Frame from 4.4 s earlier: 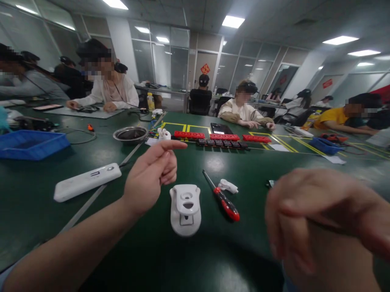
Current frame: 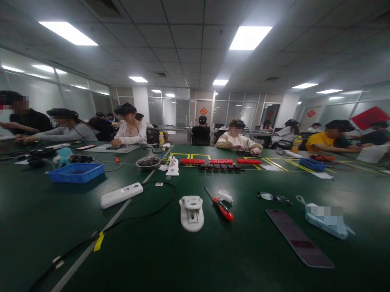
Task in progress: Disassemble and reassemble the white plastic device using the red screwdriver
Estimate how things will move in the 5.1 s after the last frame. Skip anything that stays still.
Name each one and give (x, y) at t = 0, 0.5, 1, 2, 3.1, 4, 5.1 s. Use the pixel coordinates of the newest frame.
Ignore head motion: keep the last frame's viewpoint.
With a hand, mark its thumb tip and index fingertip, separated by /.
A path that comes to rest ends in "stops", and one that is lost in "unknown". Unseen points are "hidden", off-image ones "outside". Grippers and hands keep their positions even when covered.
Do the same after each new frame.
white plastic clamp base: (191, 213) (193, 216) (194, 223) (193, 216) (190, 200) (192, 213) (190, 197)
small white plastic hinge bracket: (225, 197) (223, 195) (196, 193) (191, 195) (193, 192) (191, 191) (191, 180)

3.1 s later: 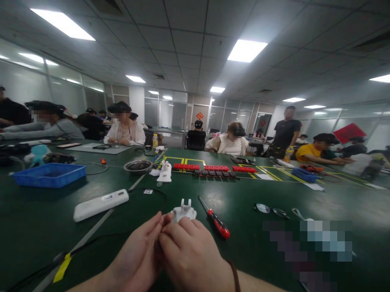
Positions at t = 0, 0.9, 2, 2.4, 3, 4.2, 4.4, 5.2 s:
white plastic clamp base: (183, 217) (184, 227) (181, 207) (180, 212) (182, 211) (187, 225) (187, 223) (185, 221)
small white plastic hinge bracket: (186, 208) (184, 203) (184, 190) (183, 192) (184, 191) hidden hidden hidden
left hand: (166, 217)/(174, 216) (181, 224)/(181, 216) (184, 209)/(181, 214) (180, 210)/(174, 217) (180, 207)/(173, 215) unknown
right hand: (157, 250)/(158, 241) (181, 187)/(181, 192) (191, 206)/(188, 206) (189, 206)/(189, 208) (190, 206)/(189, 202) (193, 219)/(194, 218) (197, 211)/(196, 208) (209, 220)/(209, 209)

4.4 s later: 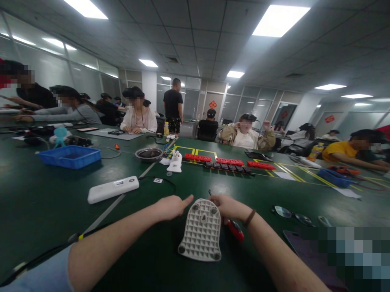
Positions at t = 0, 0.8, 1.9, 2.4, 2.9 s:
red and black screwdriver: (232, 226) (231, 225) (306, 162) (321, 188) (344, 228)
left hand: (190, 193)/(182, 203) (183, 191)/(180, 194) (190, 162)/(197, 160) (215, 195)/(218, 181) (216, 202)/(223, 188)
right hand: (210, 208)/(208, 205) (221, 219)/(222, 207) (307, 156)/(291, 157) unknown

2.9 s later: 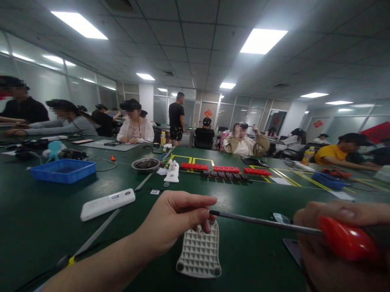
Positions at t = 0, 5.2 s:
left hand: (211, 213)/(216, 199) (187, 236)/(199, 243)

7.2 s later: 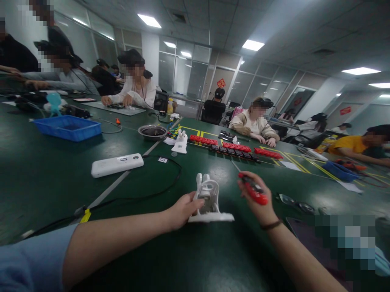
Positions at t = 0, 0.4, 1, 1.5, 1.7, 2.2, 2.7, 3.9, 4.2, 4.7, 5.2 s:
white plastic clamp base: (210, 205) (207, 234) (207, 232) (204, 226) (200, 228) (204, 195) (211, 166) (207, 195) (202, 198) (202, 201) (199, 204)
small white plastic hinge bracket: (202, 179) (212, 208) hidden hidden hidden (242, 196) stops
red and black screwdriver: (250, 186) (216, 193) (224, 185) stops
left hand: (207, 200)/(212, 199) (202, 232)/(216, 212) (201, 233)/(211, 227) (195, 235)/(209, 198) (194, 228)/(202, 191) (206, 187)/(203, 156) (189, 167)/(210, 167) (182, 182)/(184, 179) (191, 187)/(197, 189) (187, 181)/(195, 185) (187, 183)/(195, 187)
right hand: (241, 182)/(243, 174) (217, 192)/(208, 186) (198, 187)/(207, 213) (227, 183)/(230, 189) (227, 177)/(229, 183) (211, 173)/(200, 179) (223, 156)/(222, 154) (216, 179)/(205, 180) (213, 183)/(207, 185) (206, 184)/(197, 187) unknown

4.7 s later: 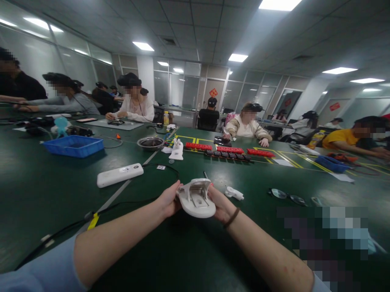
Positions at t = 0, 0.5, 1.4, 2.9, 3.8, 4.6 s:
white plastic clamp base: (196, 199) (195, 202) (203, 189) (198, 227) stops
small white plastic hinge bracket: (234, 193) (234, 193) hidden (203, 200) stops
left hand: (183, 183)/(190, 185) (183, 185)/(190, 187) (174, 184)/(177, 184) (195, 221)/(200, 199) (193, 221)/(195, 209) (183, 169)/(202, 175)

